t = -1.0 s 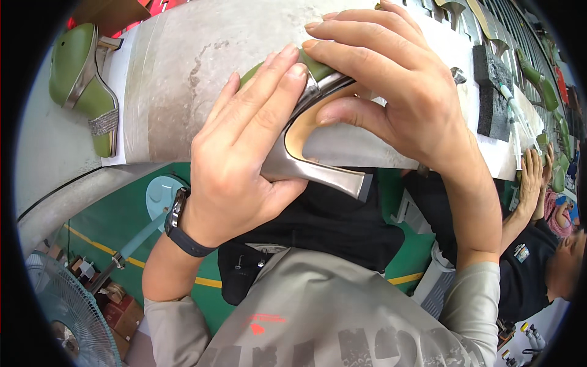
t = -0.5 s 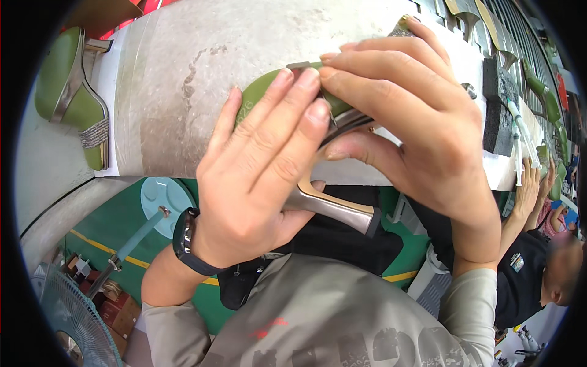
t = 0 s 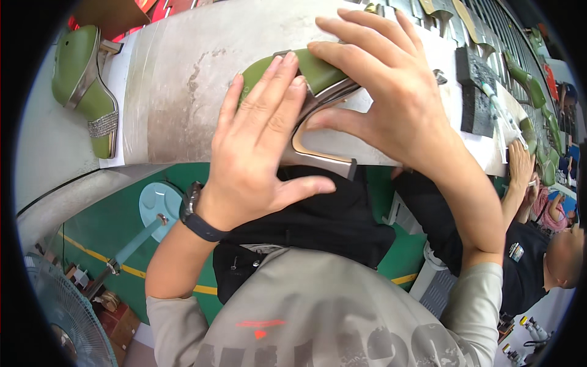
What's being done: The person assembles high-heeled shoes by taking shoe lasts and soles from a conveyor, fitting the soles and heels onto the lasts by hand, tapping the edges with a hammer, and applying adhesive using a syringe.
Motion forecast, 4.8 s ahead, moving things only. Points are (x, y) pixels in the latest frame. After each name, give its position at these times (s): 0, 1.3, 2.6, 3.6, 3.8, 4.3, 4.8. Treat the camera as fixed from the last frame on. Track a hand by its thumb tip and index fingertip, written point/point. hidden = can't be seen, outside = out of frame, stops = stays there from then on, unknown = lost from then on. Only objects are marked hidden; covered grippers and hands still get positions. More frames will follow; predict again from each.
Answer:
silver high-heeled sandal on green last: (316, 84) (334, 81) (346, 90) (318, 93) (325, 87) (314, 98) (337, 88)
dark cobbler's hammer: (439, 78) (455, 122) (453, 116) (356, 195) (337, 198) (360, 196) (451, 49)
left hand: (314, 158)/(301, 74) (342, 107)/(359, 20) (336, 107)/(369, 22) (321, 91)/(323, 54) (323, 90)/(326, 51) (321, 77)/(323, 46) (340, 105)/(349, 25)
right hand: (330, 115)/(318, 53) (421, 108)/(423, 81) (410, 110)/(409, 80) (327, 172)/(342, 141) (323, 170)/(334, 143) (325, 175)/(324, 140) (420, 21)/(407, 19)

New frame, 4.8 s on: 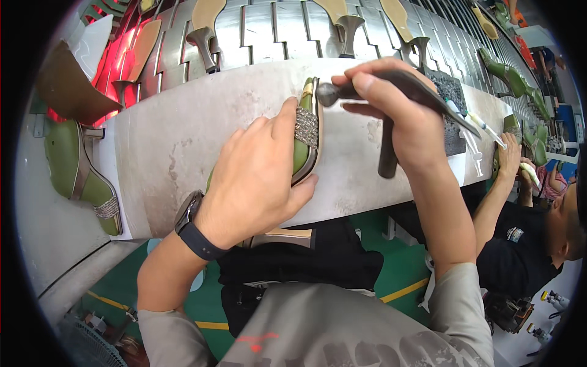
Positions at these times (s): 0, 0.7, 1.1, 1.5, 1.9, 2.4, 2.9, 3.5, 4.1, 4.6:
silver high-heeled sandal on green last: (295, 161) (296, 153) (257, 207) (236, 211) (229, 194) (232, 189) (232, 190) (241, 185) (243, 188) (239, 186)
dark cobbler's hammer: (399, 92) (511, 276) (535, 291) (370, 310) (338, 319) (346, 280) (342, 291) (317, 150) (242, 102) (337, 107)
left hand: (303, 172)/(295, 95) (348, 181)/(347, 57) (341, 202)/(373, 122) (300, 251)/(274, 248) (305, 223)/(263, 222) (281, 229)/(272, 226) (281, 228)/(271, 227) (290, 241)/(283, 238) (294, 241)/(286, 242) (291, 235)/(281, 233)
right hand: (360, 76)/(350, 72) (456, 288)/(478, 224) (500, 349)/(494, 204) (338, 310)/(333, 286) (311, 310)/(315, 295) (317, 281)/(313, 255) (310, 285)/(302, 264) (288, 175)/(286, 161) (220, 154)/(241, 150) (397, 40)/(318, 56)

